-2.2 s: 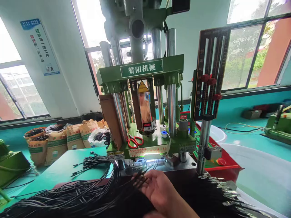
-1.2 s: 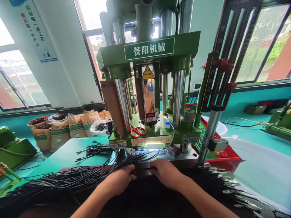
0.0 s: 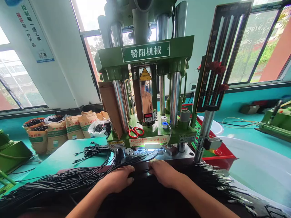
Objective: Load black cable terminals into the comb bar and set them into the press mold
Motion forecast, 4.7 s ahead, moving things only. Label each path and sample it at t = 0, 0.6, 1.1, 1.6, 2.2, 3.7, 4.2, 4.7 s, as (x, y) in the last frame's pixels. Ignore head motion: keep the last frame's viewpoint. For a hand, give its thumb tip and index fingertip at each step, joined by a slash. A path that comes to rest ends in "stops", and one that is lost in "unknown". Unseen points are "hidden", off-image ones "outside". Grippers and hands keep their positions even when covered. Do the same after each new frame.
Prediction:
bunch of black cables with metal terminals: (142, 173) (142, 173) (143, 173) (142, 173) (142, 170) (176, 190) (169, 194) (169, 196)
left hand: (132, 180)/(136, 173) (133, 180)/(134, 172) (133, 181)/(134, 172) (133, 180)/(136, 176) (133, 173)/(135, 171) (185, 205)/(183, 205) (181, 200)/(179, 199) unknown
right hand: (151, 171)/(150, 172) (151, 173)/(149, 172) (150, 170)/(151, 173) (153, 176)/(150, 174) (151, 174)/(150, 170) (177, 174)/(169, 168) (169, 189)/(161, 178) (156, 156)/(156, 156)

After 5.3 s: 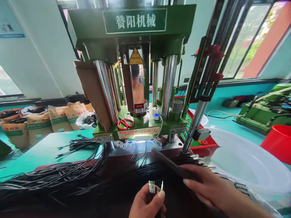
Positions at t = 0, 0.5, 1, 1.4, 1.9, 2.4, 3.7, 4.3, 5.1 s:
bunch of black cables with metal terminals: (156, 191) (161, 197) (162, 196) (162, 197) (158, 191) (160, 191) (155, 187) (159, 188) (158, 189)
dark metal comb bar: (176, 169) (164, 173) (163, 174) (164, 176) (167, 177) (165, 178) (174, 180) (169, 179) (168, 181)
left hand: (164, 189)/(161, 196) (170, 196)/(167, 207) (172, 194)/(168, 206) (171, 196)/(169, 204) (170, 196)/(164, 195) (172, 193)/(169, 205) (162, 191)/(160, 187) (167, 184)/(163, 196) (164, 183)/(160, 191)
right hand: (182, 178)/(176, 170) (171, 175)/(162, 171) (170, 177)/(161, 174) (172, 179)/(162, 174) (174, 179)/(165, 176) (173, 182)/(163, 179) (182, 182)/(174, 176) (178, 184)/(168, 179) (177, 185)/(167, 180)

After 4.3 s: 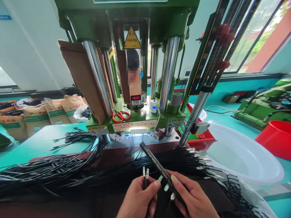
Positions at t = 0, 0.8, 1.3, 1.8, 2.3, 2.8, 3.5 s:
bunch of black cables with metal terminals: (152, 181) (152, 182) (158, 181) (159, 184) (159, 186) (165, 183) (165, 188)
dark metal comb bar: (163, 173) (162, 174) (164, 175) (162, 176) (162, 178) (170, 178) (166, 180)
left hand: (160, 178)/(156, 189) (158, 177)/(153, 184) (153, 173)/(151, 181) (157, 175)/(152, 184) (155, 174)/(151, 183) (146, 169)/(149, 174) (154, 174)/(155, 185)
right hand: (171, 177)/(162, 172) (171, 179)/(162, 173) (172, 178)/(162, 174) (171, 181)/(161, 176) (171, 182)/(160, 176) (177, 179)/(166, 176) (175, 183)/(164, 179)

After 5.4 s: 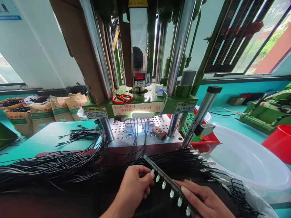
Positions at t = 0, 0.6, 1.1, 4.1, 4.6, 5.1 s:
bunch of black cables with metal terminals: (167, 189) (169, 188) (166, 174) (163, 161) stops
dark metal comb bar: hidden (171, 182) (169, 170) (166, 156) stops
dark metal comb bar: (138, 121) (138, 121) (138, 121) hidden (134, 136) (132, 140)
bunch of black cables with molded ends: (140, 138) (140, 138) (140, 138) hidden (76, 129) (82, 131)
left hand: (155, 172)/(155, 178) (157, 173)/(155, 176) (153, 156)/(151, 163) unknown

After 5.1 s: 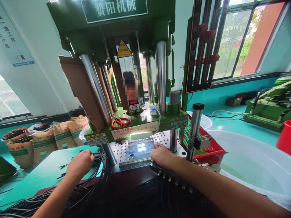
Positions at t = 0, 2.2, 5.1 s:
bunch of black cables with metal terminals: (173, 183) (144, 158) (148, 158)
dark metal comb bar: (174, 176) (141, 143) hidden
left hand: (95, 157)/(93, 160) (132, 144)/(132, 141) (143, 147)/(145, 142)

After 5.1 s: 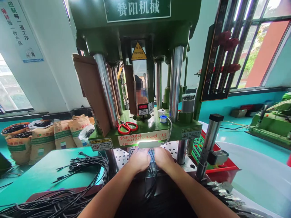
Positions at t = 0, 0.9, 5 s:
bunch of black cables with metal terminals: (153, 168) (150, 175) (154, 188)
left hand: (149, 155)/(151, 150) (144, 157)/(143, 150) unknown
right hand: (154, 153)/(153, 153) (146, 156)/(146, 149) (175, 184)/(171, 182)

